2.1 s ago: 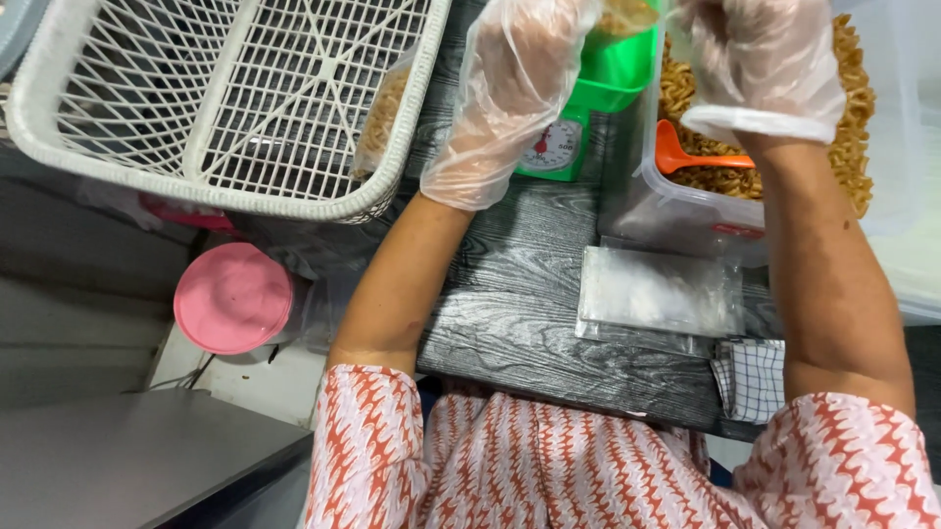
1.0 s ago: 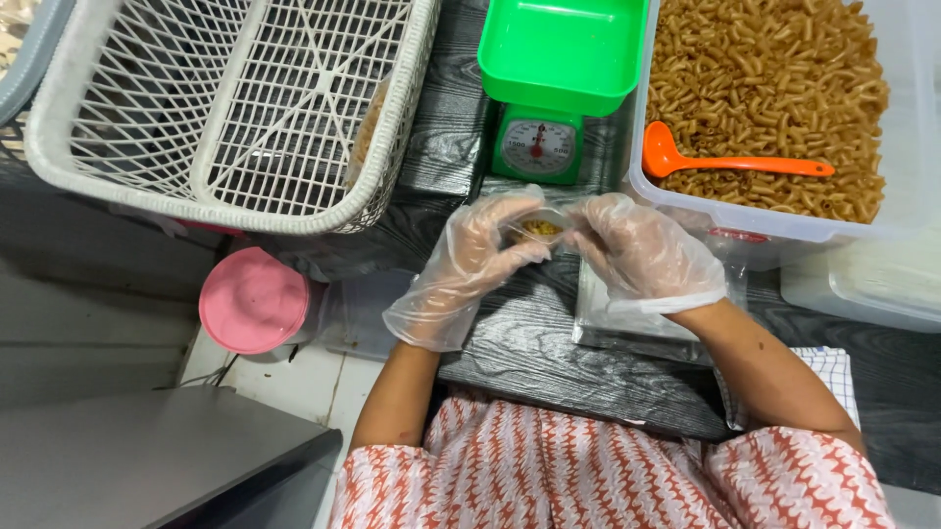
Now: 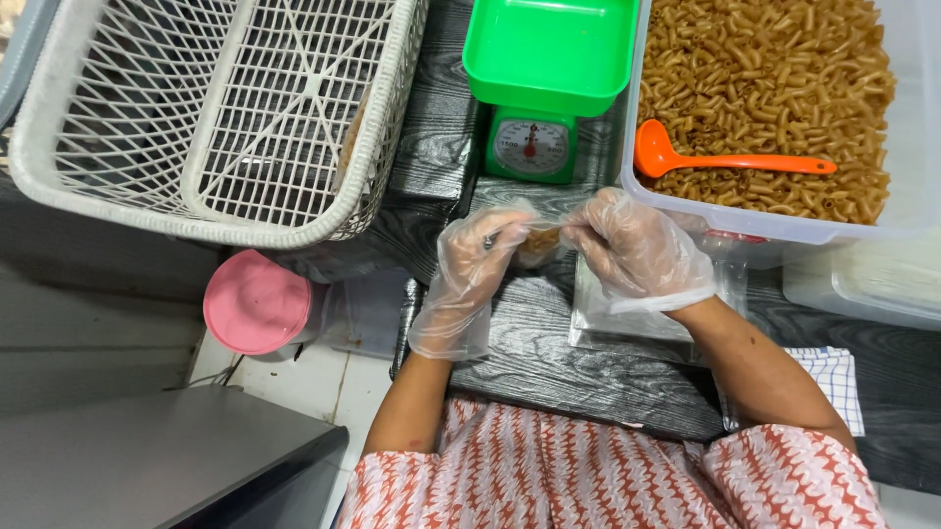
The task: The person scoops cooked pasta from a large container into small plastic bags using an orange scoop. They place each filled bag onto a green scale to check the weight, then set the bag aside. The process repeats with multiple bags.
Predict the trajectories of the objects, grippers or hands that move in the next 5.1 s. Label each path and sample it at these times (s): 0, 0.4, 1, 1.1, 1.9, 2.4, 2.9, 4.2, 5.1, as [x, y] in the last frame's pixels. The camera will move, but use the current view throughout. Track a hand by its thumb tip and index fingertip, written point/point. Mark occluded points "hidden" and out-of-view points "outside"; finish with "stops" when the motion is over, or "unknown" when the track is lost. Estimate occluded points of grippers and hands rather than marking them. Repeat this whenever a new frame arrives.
small clear bag of pasta: [540, 241] [536, 244] [539, 248] [541, 248] [536, 254] [537, 252] [537, 257] [370, 66] [356, 79]
left hand: [530, 227]/[530, 222] [525, 227]/[522, 229] [544, 239]/[538, 235] [548, 245]/[543, 240] [557, 278]/[544, 237] [560, 275]/[546, 231] [569, 276]/[557, 235] [346, 68]/outside [612, 352]/[629, 258]
right hand: [576, 232]/[570, 228] [564, 236]/[560, 232] [558, 245]/[553, 241] [555, 248]/[551, 246] [563, 243]/[560, 239] [562, 243]/[564, 243] [565, 246]/[569, 250] [616, 245]/[611, 216] [705, 223]/[707, 195]

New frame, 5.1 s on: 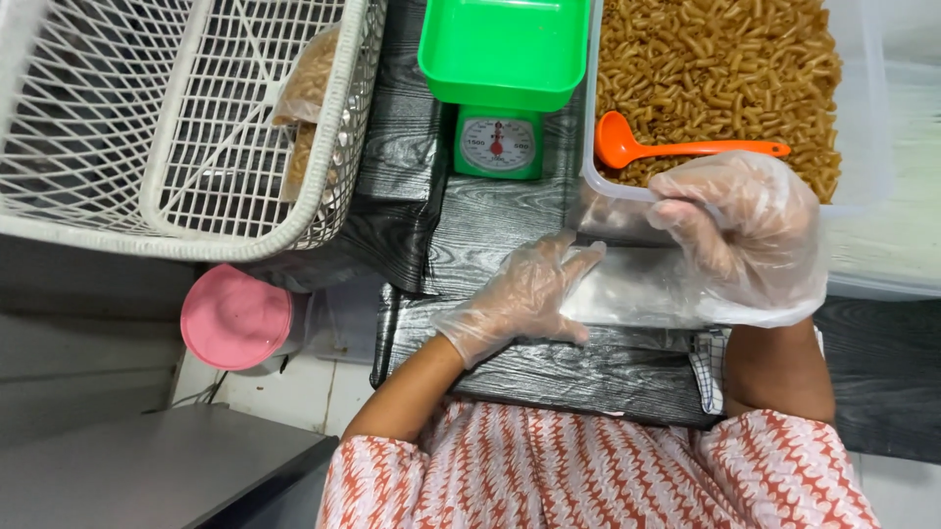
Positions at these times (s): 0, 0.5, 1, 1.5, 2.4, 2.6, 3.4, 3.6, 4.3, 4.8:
small clear plastic bag: [635, 287] [639, 287] [637, 289] [638, 287] [573, 223] [566, 209] [641, 218] [641, 217] [641, 203] [601, 178]
left hand: [589, 341]/[600, 246] [580, 310]/[593, 261] [584, 327]/[589, 250] [591, 322]/[602, 246] [477, 239]/[510, 216] [555, 251]/[503, 167] [658, 253]/[632, 110] [655, 260]/[641, 122] [651, 217]/[647, 130] [609, 186]/[582, 97]
right hand: [662, 207]/[662, 179] [659, 206]/[661, 185] [657, 205]/[661, 185] [657, 205]/[657, 186] [641, 217]/[627, 181] [626, 207]/[618, 192] [675, 202]/[677, 153] [674, 193]/[670, 159] [685, 179]/[651, 168] [728, 140]/[729, 122]

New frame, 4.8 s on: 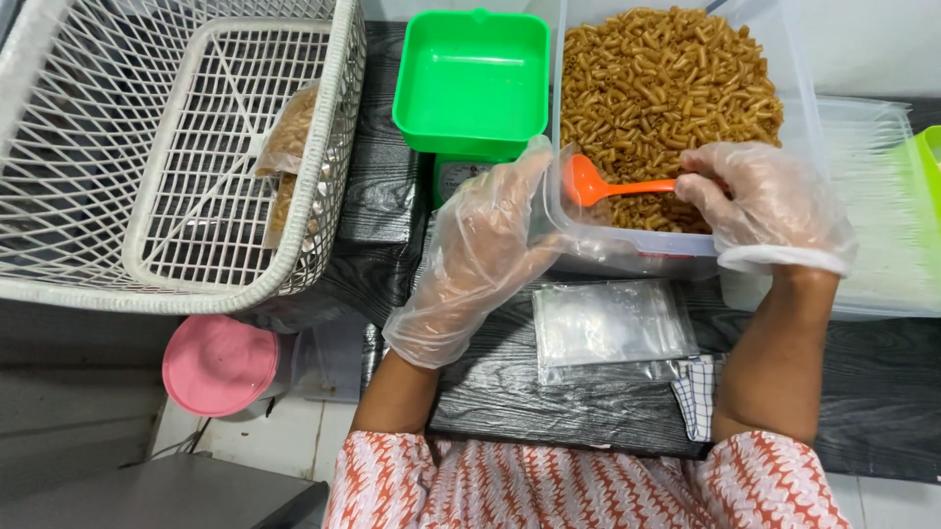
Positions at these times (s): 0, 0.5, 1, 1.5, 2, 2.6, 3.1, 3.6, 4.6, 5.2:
small clear plastic bag: [566, 220] [556, 216] [555, 220] [553, 219] [551, 219] [546, 226] [543, 242] stops
orange plastic scoop: [637, 188] [636, 194] [656, 146] [643, 117] [636, 183] [677, 167] [693, 169] [667, 197] [650, 193] [646, 177]
left hand: [574, 229]/[544, 148] [570, 235]/[540, 148] [571, 237]/[539, 151] [569, 239]/[538, 154] [571, 241]/[534, 152] [564, 247]/[529, 149] [577, 260]/[543, 175] [589, 259]/[574, 179] [581, 264]/[558, 182] [583, 262]/[569, 192]
right hand: [685, 179]/[686, 162] [676, 204]/[671, 181] [681, 149]/[698, 138] [658, 154]/[637, 133] [670, 177]/[646, 175] [735, 127]/[697, 143] [795, 197]/[748, 196] [711, 285]/[687, 258] [665, 199]/[659, 215] [679, 155]/[670, 160]

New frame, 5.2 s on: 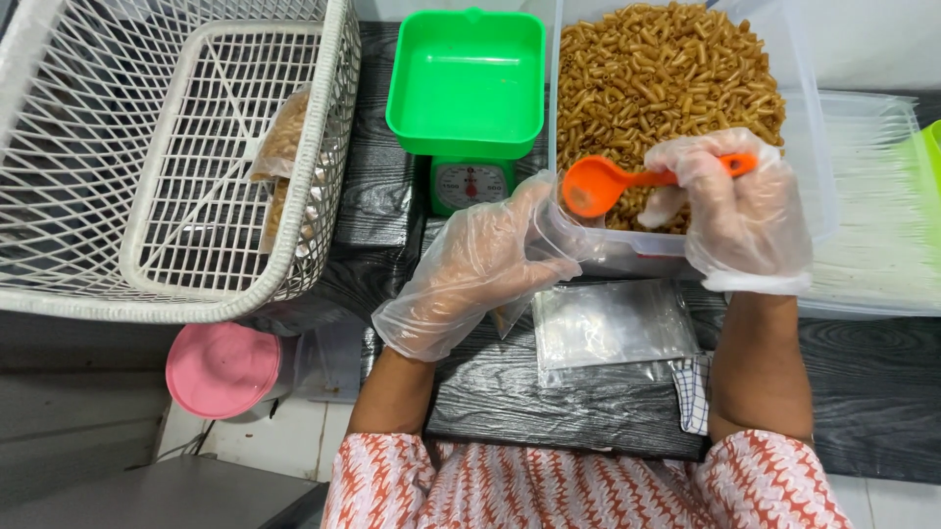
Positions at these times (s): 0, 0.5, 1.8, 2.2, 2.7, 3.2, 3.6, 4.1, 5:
orange plastic scoop: [644, 179] [627, 202] [661, 206] [654, 206] [643, 203] [651, 161] [621, 206] [657, 182] [666, 205]
left hand: [582, 265]/[567, 193] [579, 268]/[556, 182] [589, 263]/[581, 193] [586, 264]/[570, 186] [587, 263]/[572, 185] [580, 269]/[554, 183] [581, 268]/[561, 189] [577, 267]/[558, 185] [587, 264]/[566, 216]
right hand: [680, 153]/[670, 159] [661, 183]/[646, 190] [732, 251]/[720, 248] [715, 265]/[697, 249] [697, 285]/[674, 266] [676, 173]/[659, 166] [652, 203]/[636, 202] [709, 137]/[687, 160] [747, 256]/[737, 250]

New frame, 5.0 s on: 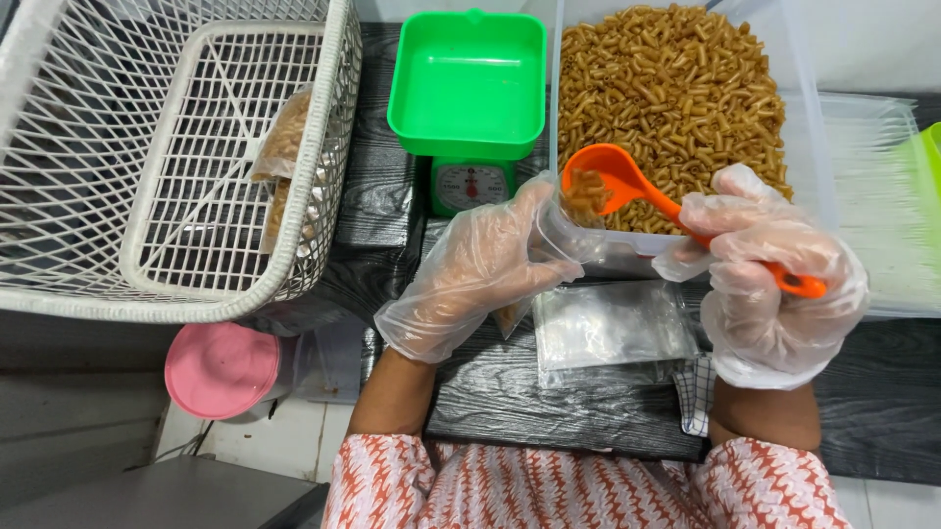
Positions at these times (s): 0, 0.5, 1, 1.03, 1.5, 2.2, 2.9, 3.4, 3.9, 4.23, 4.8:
orange plastic scoop: [666, 207] [653, 210] [647, 209] [647, 209] [652, 206] [609, 194] [652, 181] [709, 164] [668, 205] [658, 207] [652, 207]
left hand: [587, 267]/[566, 218] [585, 267]/[566, 200] [584, 268]/[562, 181] [584, 268]/[561, 181] [585, 268]/[563, 187] [584, 270]/[564, 190] [579, 271]/[559, 186] [584, 271]/[563, 201] [588, 271]/[573, 201] [582, 270]/[563, 183] [583, 269]/[563, 187]
right hand: [747, 259]/[737, 253] [708, 284]/[688, 266] [698, 294]/[681, 276] [697, 292]/[680, 276] [703, 302]/[678, 281] [638, 200]/[620, 193] [711, 138]/[685, 159] [840, 161]/[804, 164] [745, 255]/[726, 242] [725, 273]/[713, 257] [718, 280]/[702, 265]

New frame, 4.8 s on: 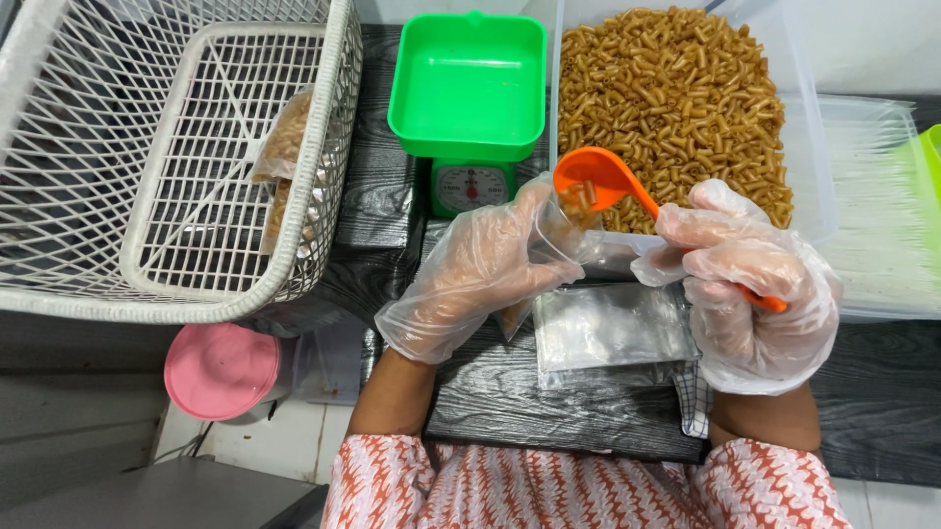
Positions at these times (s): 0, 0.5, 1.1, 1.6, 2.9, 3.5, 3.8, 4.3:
orange plastic scoop: [651, 209] [648, 208] [644, 209] [633, 168] [648, 188] [702, 158] [689, 184] [648, 210]
right hand: [716, 281]/[701, 266] [710, 290]/[683, 273] [694, 307]/[676, 288] [653, 189]/[639, 171] [705, 137]/[678, 167] [808, 128]/[775, 164] [797, 219]/[772, 212] [706, 298]/[696, 284]

